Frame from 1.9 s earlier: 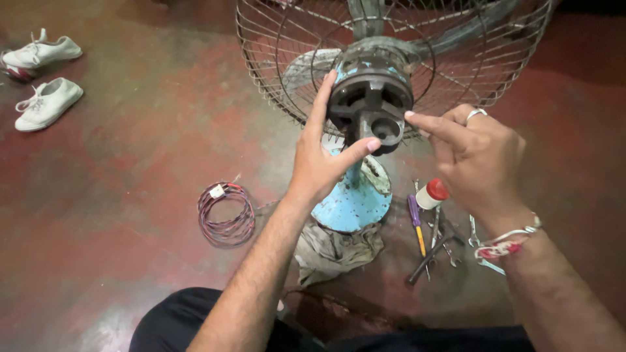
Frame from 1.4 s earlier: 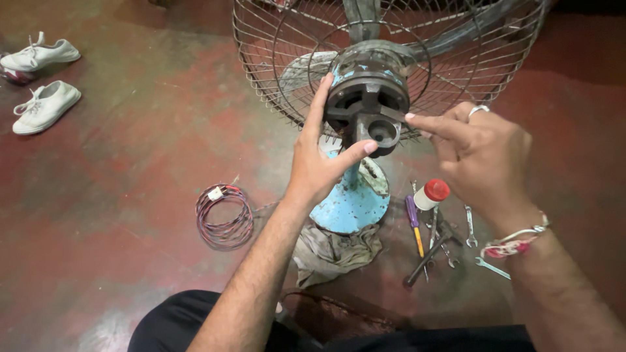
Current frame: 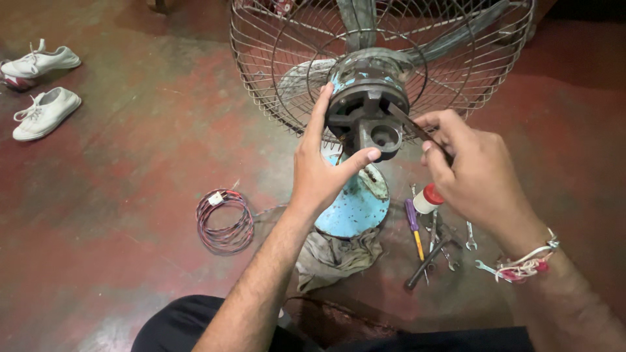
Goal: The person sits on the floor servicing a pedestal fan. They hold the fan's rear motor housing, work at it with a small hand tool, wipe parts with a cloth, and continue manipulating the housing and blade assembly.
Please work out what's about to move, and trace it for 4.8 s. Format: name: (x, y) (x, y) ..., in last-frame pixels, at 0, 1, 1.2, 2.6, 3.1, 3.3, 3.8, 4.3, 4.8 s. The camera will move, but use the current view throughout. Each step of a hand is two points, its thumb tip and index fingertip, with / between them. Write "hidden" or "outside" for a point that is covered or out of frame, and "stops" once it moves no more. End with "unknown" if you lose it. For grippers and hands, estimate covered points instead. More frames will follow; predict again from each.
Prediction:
flat metal file: (419, 131) (397, 128) (395, 129) (391, 125) (391, 120) (388, 118) (385, 118) (389, 125) (398, 117)
right hand: (426, 144)/(420, 121) (403, 145)/(397, 128) (403, 149)/(397, 132) (401, 146)/(396, 120) (404, 140)/(398, 115) (400, 146)/(394, 123) (393, 152)/(388, 125) (401, 155)/(394, 131) (420, 142)/(409, 119)

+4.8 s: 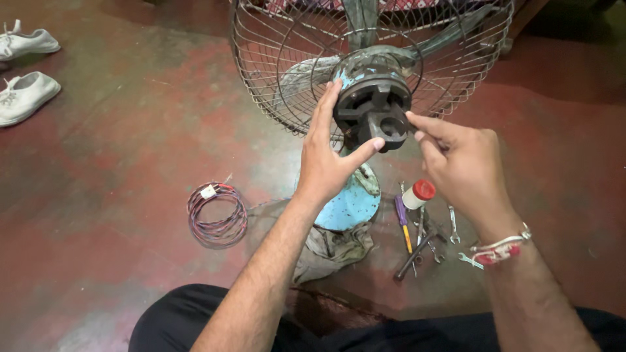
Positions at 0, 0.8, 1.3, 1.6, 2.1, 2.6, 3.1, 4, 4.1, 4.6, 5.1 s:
right hand: (420, 135)/(411, 113) (413, 134)/(409, 111) (404, 140)/(399, 115) (400, 149)/(397, 119) (407, 130)/(401, 114) (413, 136)/(406, 119) (421, 131)/(413, 108) (432, 125)/(416, 107) (429, 125)/(415, 107) (429, 127)/(416, 110) (422, 134)/(411, 116)

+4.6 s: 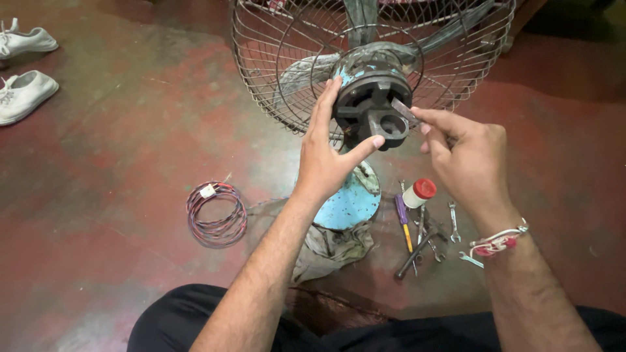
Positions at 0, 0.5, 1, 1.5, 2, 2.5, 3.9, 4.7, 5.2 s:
flat metal file: (408, 113) (405, 117) (404, 111) (413, 108) (399, 103) (397, 109) (402, 109) (403, 113) (408, 115)
right hand: (430, 125)/(417, 108) (423, 131)/(412, 114) (423, 125)/(414, 107) (428, 115)/(425, 94) (421, 104)/(416, 101) (410, 110)/(412, 105) (414, 110)/(420, 111) (416, 121)/(416, 113) (418, 122)/(420, 118)

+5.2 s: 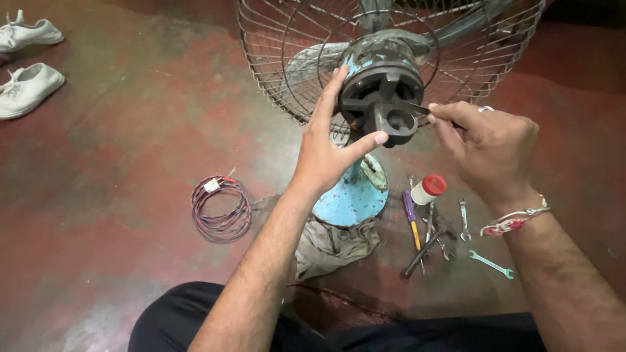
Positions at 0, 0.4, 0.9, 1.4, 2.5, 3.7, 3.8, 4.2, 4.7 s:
flat metal file: (421, 109) (411, 108) (403, 107) (397, 108) (372, 101) (367, 95) stops
left hand: (382, 141)/(341, 67) (381, 136)/(340, 63) (398, 147)/(342, 57) (400, 144)/(339, 60) (377, 142)/(338, 62) stops
right hand: (431, 116)/(434, 111) (421, 120)/(423, 107) (437, 135)/(412, 108) (430, 144)/(406, 112) (403, 135)/(380, 104) (398, 128)/(373, 99) (401, 130)/(375, 100) (400, 129)/(374, 101) (398, 133)/(376, 104)

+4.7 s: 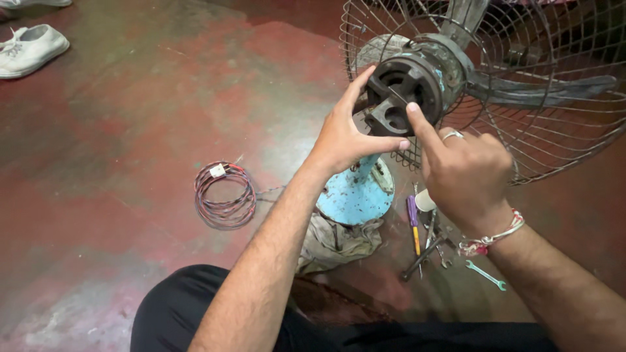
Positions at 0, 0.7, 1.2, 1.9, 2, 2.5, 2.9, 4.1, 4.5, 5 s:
flat metal file: (401, 99) (401, 99) (400, 95) (399, 97) (401, 102) (407, 101) (407, 103) (405, 98) (406, 104) (412, 108)
right hand: (426, 139)/(410, 107) (428, 137)/(408, 105) (421, 135)/(406, 101) (424, 141)/(404, 102) (429, 142)/(408, 106) (437, 137)/(414, 106) (440, 137)/(416, 109) (437, 135)/(413, 104) (434, 138)/(412, 107) (439, 144)/(418, 113)

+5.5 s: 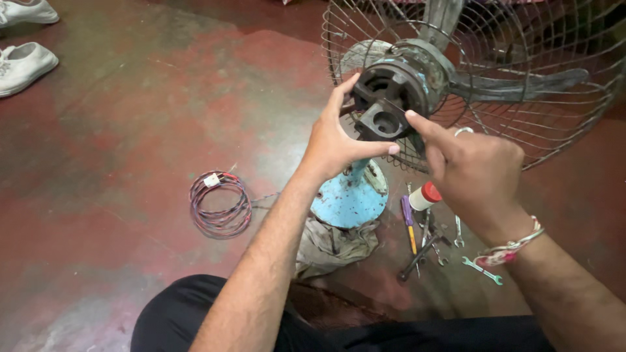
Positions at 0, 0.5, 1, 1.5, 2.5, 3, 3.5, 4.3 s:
flat metal file: (399, 110) (406, 120) (389, 112) (402, 118) (393, 118) (389, 112) stops
right hand: (431, 142)/(410, 114) (436, 148)/(420, 129) (414, 135)/(401, 119) (432, 135)/(417, 123) (417, 140)/(404, 124) (412, 135)/(399, 118) (419, 131)/(407, 113) (415, 130)/(403, 113)

